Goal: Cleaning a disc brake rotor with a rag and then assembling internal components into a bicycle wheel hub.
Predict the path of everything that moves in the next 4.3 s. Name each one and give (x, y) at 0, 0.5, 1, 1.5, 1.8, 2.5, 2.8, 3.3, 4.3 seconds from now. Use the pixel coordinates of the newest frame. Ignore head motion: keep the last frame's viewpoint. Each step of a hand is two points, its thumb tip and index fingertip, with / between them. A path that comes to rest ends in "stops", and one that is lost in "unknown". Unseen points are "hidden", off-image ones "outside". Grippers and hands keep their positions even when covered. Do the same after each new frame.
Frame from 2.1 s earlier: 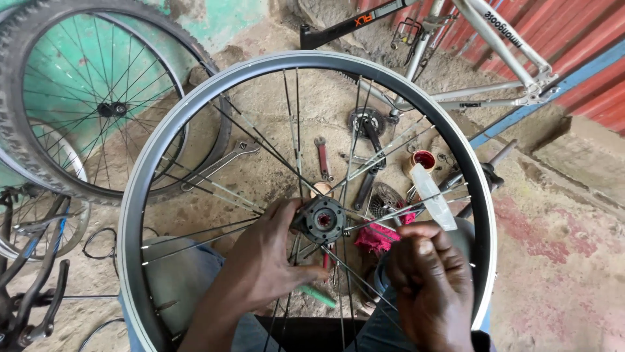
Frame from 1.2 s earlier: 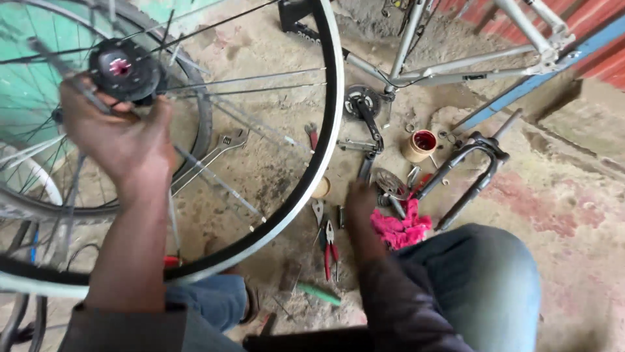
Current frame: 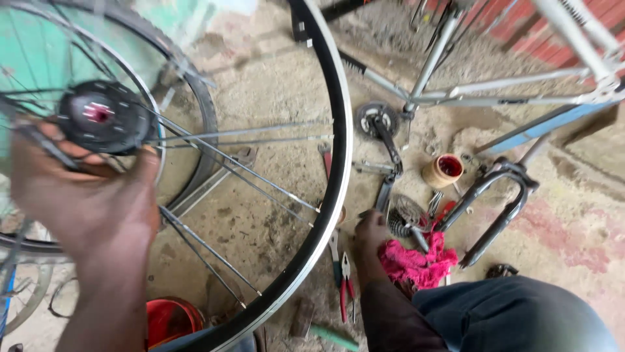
bicycle wheel without tire: (103, 117) (308, 223) (364, 329) outside outside outside outside outside outside
dark metal axle: (41, 140) (257, 223) (287, 289) outside (295, 288) (334, 317) (335, 318) (334, 334) outside
dark-handled screwdriver: hidden hidden outside (481, 351) outside outside outside (441, 349) (467, 351)
left hand: (157, 150)/(84, 122) (321, 274)/(288, 225) outside/(356, 321) outside/(318, 320) (327, 333)/(339, 301) (352, 338)/(351, 332) (351, 342)/(357, 340) outside outside

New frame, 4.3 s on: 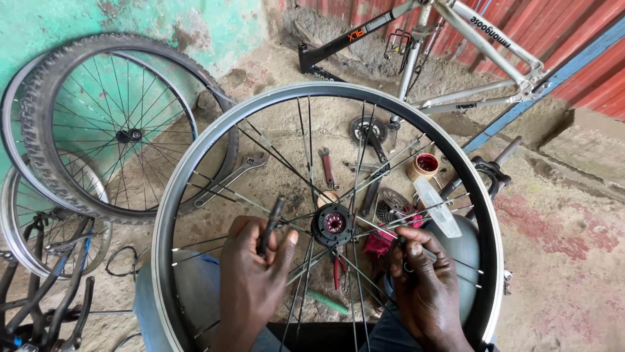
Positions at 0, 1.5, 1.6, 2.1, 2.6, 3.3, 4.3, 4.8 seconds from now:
dark metal axle: (270, 226) (306, 227) (306, 227) (308, 226) (312, 225) (303, 219) (304, 214) (307, 213)
dark-handled screwdriver: (395, 238) (378, 252) (379, 252) (379, 252) (373, 254) (385, 245) (371, 241) (375, 237)
small black hub dust cap ring: (387, 234) (335, 240) (335, 240) (334, 240) (329, 240) (339, 237) (339, 234) (341, 240)
left hand: (295, 242)/(278, 250) (336, 250)/(335, 228) (333, 247)/(334, 228) (338, 252)/(335, 228) (343, 254)/(338, 230) (334, 252)/(330, 214) (333, 250)/(330, 211) (322, 242)/(328, 214)
right hand: (411, 247)/(400, 234) (391, 261)/(379, 246) (392, 261)/(379, 246) (392, 260)/(379, 246) (383, 263)/(373, 248) (377, 250)/(370, 236) (333, 264)/(340, 226) (344, 261)/(349, 227)

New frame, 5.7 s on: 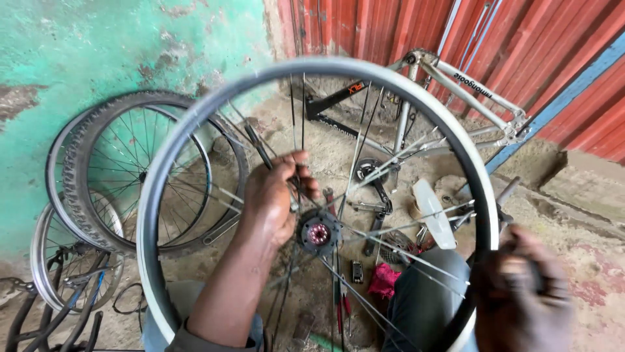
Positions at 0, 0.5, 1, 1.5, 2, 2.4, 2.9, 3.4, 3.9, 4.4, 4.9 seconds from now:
bicycle wheel without tire: (318, 233) (269, 185) (253, 197) (331, 246) (330, 265) (330, 265) (319, 269) (320, 269) (319, 267) (320, 268) (315, 266)
dark metal axle: (262, 152) (180, 112) (159, 134) (274, 188) (239, 223) (255, 228) (279, 237) (311, 249) (315, 254) (317, 258) (317, 259)
dark-handled screwdriver: (522, 259) (520, 224) (463, 180) (396, 215) (401, 233) (386, 258) (355, 267) (355, 269) (356, 264) (359, 267) (350, 259)
small black hub dust cap ring: (447, 231) (536, 206) (473, 182) (384, 204) (385, 227) (365, 254) (337, 266) (333, 270) (332, 269) (332, 270) (327, 267)
left hand: (291, 166)/(306, 157) (213, 117)/(215, 111) (173, 139)/(160, 147) (274, 191)/(270, 196) (226, 207)/(228, 208) (149, 235)/(167, 221) (220, 221)/(222, 217) (315, 263)/(308, 268) (318, 271)/(310, 260) (322, 276)/(309, 260) (322, 276)/(308, 259)
right hand: (510, 265)/(514, 235) (552, 210)/(542, 205) (480, 194)/(465, 178) (383, 219)/(389, 202) (375, 241)/(393, 220) (352, 274)/(365, 244) (329, 287)/(338, 260) (325, 289)/(334, 260) (328, 286)/(335, 256) (339, 276)/(340, 259) (339, 279)/(334, 264)

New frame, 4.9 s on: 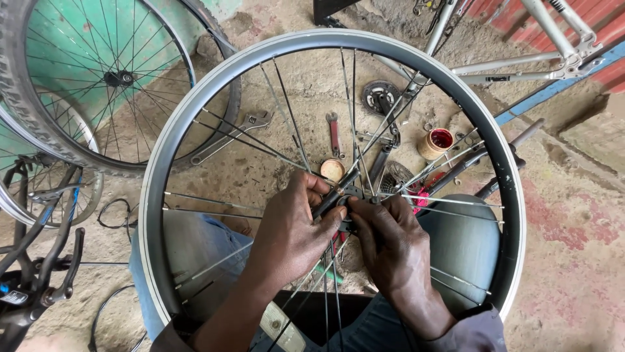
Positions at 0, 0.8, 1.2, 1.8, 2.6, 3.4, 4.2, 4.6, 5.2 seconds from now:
bicycle wheel without tire: (342, 207) (351, 209) (358, 211) (357, 212) (356, 214) (360, 210) (361, 213) (358, 212) (364, 212)
dark metal axle: (333, 195) (335, 196) (338, 196) (340, 195) (340, 197) (329, 193) (317, 186) (320, 188) (322, 191)
dark-handled screwdriver: (374, 198) (391, 197) (392, 200) (383, 203) (381, 205) (411, 210) (407, 208) (411, 218) (392, 249)
small black hub dust cap ring: (344, 204) (353, 209) stops
left hand: (339, 215)/(322, 194) (341, 212)/(324, 195) (344, 213)/(328, 197) (345, 215)/(328, 195) (344, 214)/(326, 195) (336, 204)/(329, 198) (326, 196)/(326, 200) (332, 203)/(326, 200) (334, 203)/(329, 206)
right hand: (357, 219)/(355, 202) (373, 217)/(369, 208) (374, 217)/(370, 211) (367, 225)/(362, 212) (365, 226)/(357, 206) (393, 210)/(386, 198) (389, 205)/(380, 199) (413, 220)/(403, 190) (390, 262)/(389, 245)

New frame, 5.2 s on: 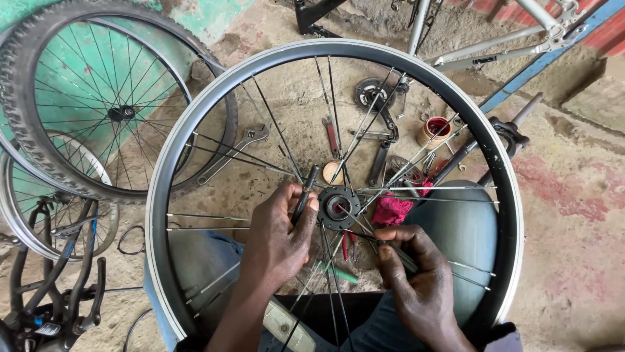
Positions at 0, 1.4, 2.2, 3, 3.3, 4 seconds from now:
bicycle wheel without tire: (338, 207) (340, 209) (339, 208) (336, 208) (332, 207) (261, 82)
dark metal axle: (305, 194) (308, 195) (307, 194) (276, 187) (278, 198) (219, 61)
dark-handled screwdriver: (381, 242) (372, 245) (371, 246) (397, 247) (403, 240) (531, 198)
small black hub dust cap ring: (339, 206) (339, 206) (339, 206) (339, 206) (339, 206) (255, 70)
left hand: (317, 203)/(314, 207) (320, 206)/(316, 207) (319, 203)/(315, 207) (297, 197)/(308, 202) (286, 200)/(293, 202) (222, 76)/(230, 95)
right hand: (380, 255)/(378, 238) (369, 261)/(367, 252) (367, 262)/(366, 251) (392, 264)/(395, 254) (398, 259)/(403, 248) (517, 193)/(511, 195)

